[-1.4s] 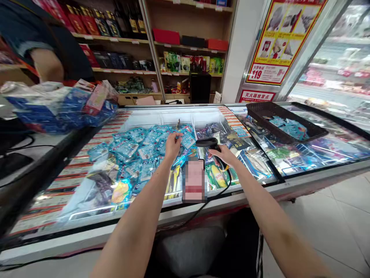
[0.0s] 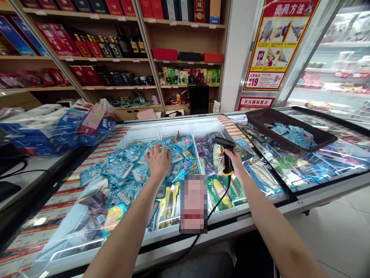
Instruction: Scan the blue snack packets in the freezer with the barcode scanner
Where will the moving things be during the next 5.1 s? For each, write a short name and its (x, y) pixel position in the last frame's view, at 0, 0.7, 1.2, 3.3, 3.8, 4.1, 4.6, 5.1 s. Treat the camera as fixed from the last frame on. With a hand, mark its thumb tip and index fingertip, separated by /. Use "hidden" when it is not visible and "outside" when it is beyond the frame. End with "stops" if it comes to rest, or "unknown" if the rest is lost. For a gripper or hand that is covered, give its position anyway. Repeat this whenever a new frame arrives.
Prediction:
black and yellow barcode scanner: (226, 151) (253, 149) (254, 147) (200, 157) (199, 158) (200, 157) (199, 156) (195, 152)
blue snack packet: (242, 142) (242, 142) (241, 141) hidden hidden (175, 149) (160, 147) (159, 150)
left hand: (169, 153)/(169, 149) (210, 147)/(212, 143) (239, 146)/(242, 139) unknown
right hand: (226, 150)/(222, 152) (252, 146)/(249, 149) (252, 144)/(250, 147) (199, 160)/(200, 162) (198, 161)/(199, 163) (198, 161)/(198, 162) (197, 159)/(198, 162) (193, 152)/(196, 154)

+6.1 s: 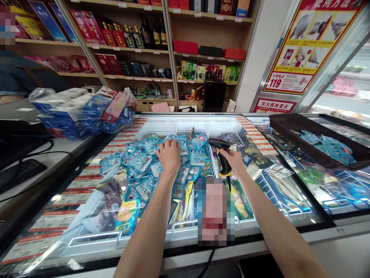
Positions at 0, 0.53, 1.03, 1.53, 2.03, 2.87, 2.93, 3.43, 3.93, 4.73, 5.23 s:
black and yellow barcode scanner: (222, 153) (220, 152) (221, 152) (221, 152) (221, 152) (218, 144) (214, 139) (172, 149) (180, 143) (189, 152) (190, 153)
blue snack packet: (197, 158) (197, 158) (197, 158) hidden hidden hidden hidden (198, 158) (206, 153) (219, 144) (220, 144)
left hand: (179, 146)/(179, 141) (179, 146)/(179, 143) (200, 150)/(189, 127) (200, 145)/(201, 154) (182, 137)/(189, 160) (224, 152)/(217, 147) (220, 151)/(214, 145) (181, 154)/(178, 155) (188, 149)/(183, 152) (193, 160)/(188, 162) (194, 162)/(187, 165)
right hand: (221, 150)/(222, 156) (224, 147)/(224, 158) (224, 153)/(234, 134) unknown

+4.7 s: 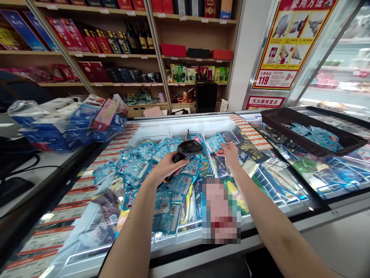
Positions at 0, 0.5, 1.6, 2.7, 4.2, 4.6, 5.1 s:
black and yellow barcode scanner: (186, 153) (187, 154) (175, 146) (169, 146) (185, 156) (180, 152) (172, 147)
blue snack packet: (214, 143) (216, 143) hidden (238, 147) stops
blue snack packet: (193, 166) (193, 166) (193, 166) (194, 167) (215, 144) (220, 145) (230, 146)
left hand: (190, 161)/(186, 163) (191, 163)/(184, 167) (182, 153)/(179, 155) (174, 151)/(172, 157) (190, 163)/(183, 169) (186, 158)/(180, 163) (179, 153)/(174, 160)

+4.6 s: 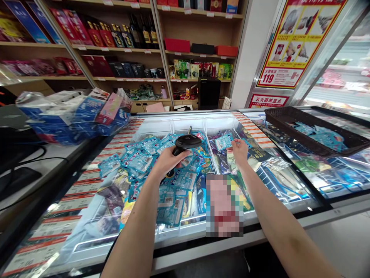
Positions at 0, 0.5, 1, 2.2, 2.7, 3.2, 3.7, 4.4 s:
black and yellow barcode scanner: (184, 147) (177, 141) (174, 140) (189, 148) (190, 149) (191, 150) (190, 148) (184, 145)
blue snack packet: (224, 141) (233, 143) (231, 144) hidden hidden hidden hidden hidden
blue snack packet: hidden (192, 155) (192, 155) (219, 139) (220, 139) (220, 138) (221, 138) (230, 138)
left hand: (191, 153)/(184, 157) (183, 148)/(178, 154) (181, 147)/(176, 152) (194, 156)/(187, 161) (195, 157)/(189, 160) (196, 157)/(189, 160) (194, 155)/(189, 158) (189, 151)/(184, 155)
right hand: (232, 140)/(233, 141) (238, 142)/(242, 140) (217, 146)/(217, 143) (225, 140)/(227, 142) (225, 139)/(227, 142) (225, 140)/(227, 142) (226, 140)/(228, 141) (233, 141)/(235, 138)

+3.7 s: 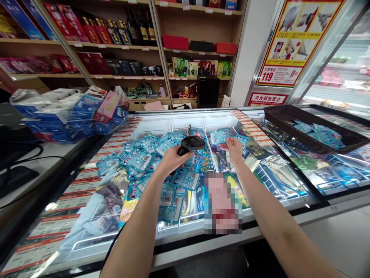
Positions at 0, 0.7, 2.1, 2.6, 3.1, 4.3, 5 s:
black and yellow barcode scanner: (189, 147) (183, 143) (182, 143) (185, 145) (188, 146) (190, 145) (191, 147)
blue snack packet: (220, 137) (229, 136) stops
left hand: (193, 154)/(188, 157) (188, 149)/(182, 153) (187, 149)/(182, 154) (190, 152)/(185, 156) (192, 154)/(186, 158) stops
right hand: (225, 138)/(227, 139) (232, 139)/(234, 137) (216, 141)/(219, 141) (219, 141)/(222, 137) stops

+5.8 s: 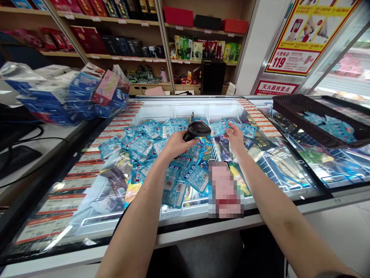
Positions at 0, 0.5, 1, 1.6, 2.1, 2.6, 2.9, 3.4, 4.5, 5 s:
black and yellow barcode scanner: (194, 132) (182, 125) (182, 126) (183, 127) (186, 128) (186, 128) (187, 128) (188, 129) (191, 131) (195, 135)
blue snack packet: (219, 127) (228, 127) stops
blue snack packet: hidden hidden (196, 150) (198, 149) (202, 145) (201, 146) (202, 146) (203, 145) (220, 130) (220, 129)
left hand: (199, 140)/(193, 141) (187, 132)/(181, 137) (188, 133)/(183, 137) (189, 134)/(184, 137) (191, 135)/(185, 138) (192, 136)/(185, 139) (192, 136)/(186, 139) (193, 137)/(187, 139) (195, 139)/(189, 143) (197, 143)/(190, 148)
right hand: (226, 128)/(227, 123) (235, 131)/(235, 126) (198, 148)/(200, 145) (200, 150)/(201, 143) (205, 149)/(210, 141) (205, 150)/(206, 141) (207, 152)/(202, 139) (204, 153)/(204, 140) (224, 129)/(230, 127) (224, 129)/(232, 128)

